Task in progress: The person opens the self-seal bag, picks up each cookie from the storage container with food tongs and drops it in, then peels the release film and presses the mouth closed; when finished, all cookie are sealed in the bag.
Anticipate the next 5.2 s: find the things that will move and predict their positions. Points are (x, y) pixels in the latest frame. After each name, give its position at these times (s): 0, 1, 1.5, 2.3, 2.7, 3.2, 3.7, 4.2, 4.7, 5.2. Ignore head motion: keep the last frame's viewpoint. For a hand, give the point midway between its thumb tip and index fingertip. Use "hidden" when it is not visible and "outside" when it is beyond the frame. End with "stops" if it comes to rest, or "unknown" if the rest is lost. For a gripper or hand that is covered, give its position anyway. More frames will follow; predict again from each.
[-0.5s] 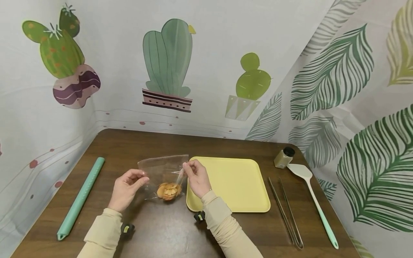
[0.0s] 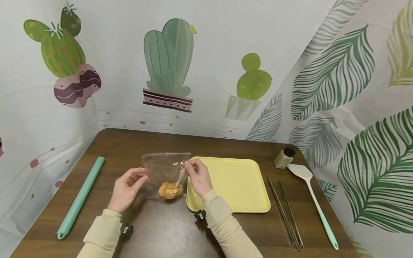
clear self-seal bag with cookies: (166, 177) (167, 178) (163, 189) (162, 189) (162, 189) (162, 189) (163, 186) (164, 184) (166, 183) (167, 182)
thin release film strip: hidden hidden hidden hidden hidden hidden hidden (166, 163) (173, 160) (178, 159)
left hand: (146, 176) (150, 166) (155, 166) (159, 171) (159, 172) (159, 172) (159, 171) (158, 169) stops
right hand: (186, 166) (190, 161) (158, 168) (156, 165) (157, 165) (159, 165) (163, 163) (168, 160) (177, 156) (184, 154)

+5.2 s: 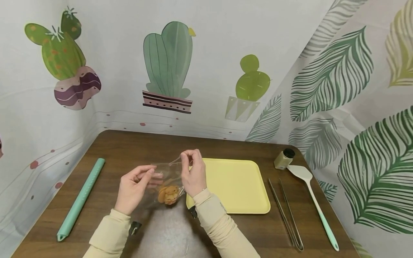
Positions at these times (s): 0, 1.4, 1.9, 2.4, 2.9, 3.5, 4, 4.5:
thin release film strip: (177, 160) (197, 156) (205, 154) (210, 154) (216, 154) (225, 152) (213, 167) (181, 230)
right hand: (183, 155) (213, 149) (222, 148) (230, 148) (237, 149) (241, 149) (215, 166) (179, 225)

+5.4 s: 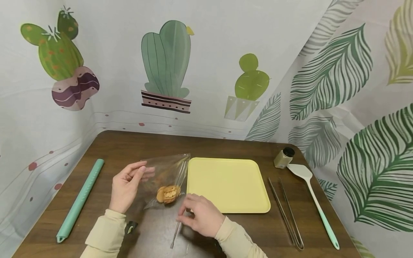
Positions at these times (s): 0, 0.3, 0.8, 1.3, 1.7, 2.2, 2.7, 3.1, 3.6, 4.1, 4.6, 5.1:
left hand: (146, 166) (145, 165) (147, 169) (146, 173) (145, 173) (144, 171) (143, 171) (141, 174) (141, 173) (146, 174) stops
right hand: (179, 217) (187, 178) (184, 165) (185, 165) (185, 164) (183, 164) (184, 166) (185, 167) (186, 168) (186, 167) (184, 170) (182, 166)

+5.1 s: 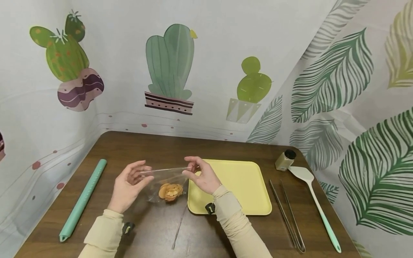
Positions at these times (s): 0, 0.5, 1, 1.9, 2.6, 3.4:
left hand: (148, 171) (160, 176) (156, 176) (147, 176) (143, 171) (149, 178)
right hand: (184, 167) (174, 175) (178, 174) (182, 174) (182, 167) (193, 166)

